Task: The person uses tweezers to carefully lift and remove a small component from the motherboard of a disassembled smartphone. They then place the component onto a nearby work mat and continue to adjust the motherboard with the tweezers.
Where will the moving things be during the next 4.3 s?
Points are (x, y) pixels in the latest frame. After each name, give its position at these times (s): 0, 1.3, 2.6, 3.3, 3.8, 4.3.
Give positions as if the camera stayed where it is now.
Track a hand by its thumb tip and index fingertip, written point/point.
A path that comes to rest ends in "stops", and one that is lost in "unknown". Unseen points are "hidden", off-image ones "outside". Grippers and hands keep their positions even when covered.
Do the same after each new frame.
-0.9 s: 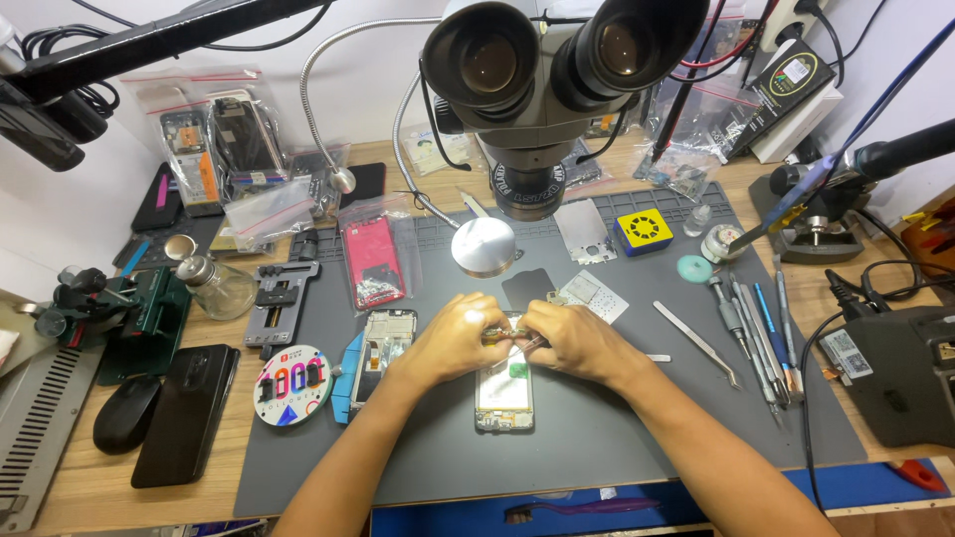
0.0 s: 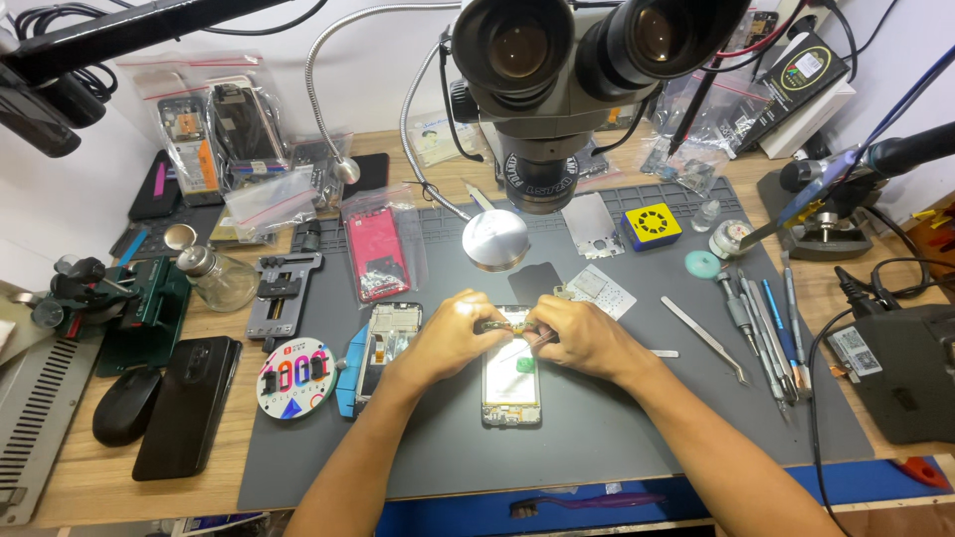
straight metal tweezers: hidden hidden (545, 327) (535, 330) (552, 334) (520, 407)
left hand: (507, 335)/(507, 327) (505, 335)/(508, 329) (497, 337)/(491, 330) stops
right hand: (527, 340)/(541, 331) (527, 339)/(536, 331) (537, 333)/(535, 322) (522, 340)/(529, 327) (531, 343)/(535, 320) (485, 425)/(538, 368)

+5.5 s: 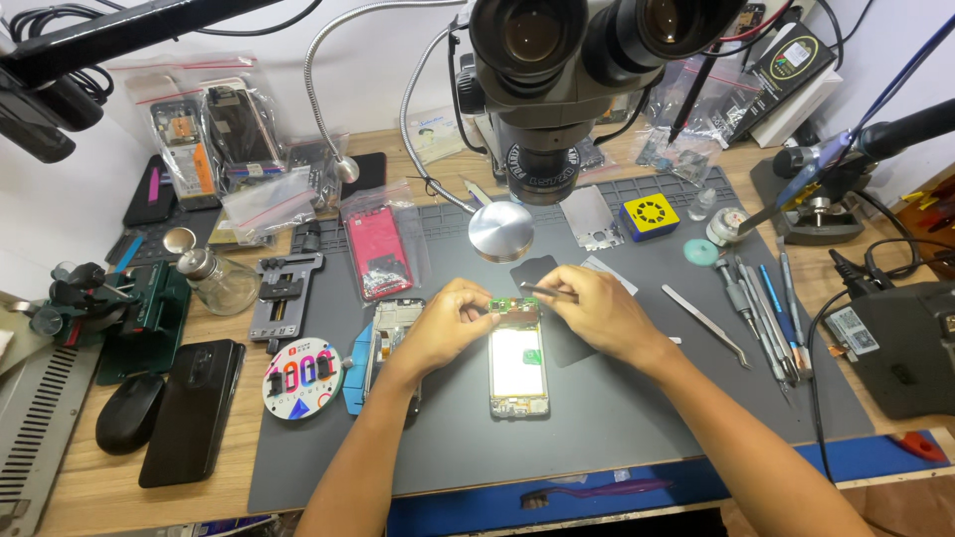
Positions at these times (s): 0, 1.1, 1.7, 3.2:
straight metal tweezers: (552, 292) (507, 353) (524, 300) (527, 289)
right hand: (541, 295)/(541, 297) (524, 357)/(511, 349) (518, 306)/(529, 337) (510, 292)/(516, 324)

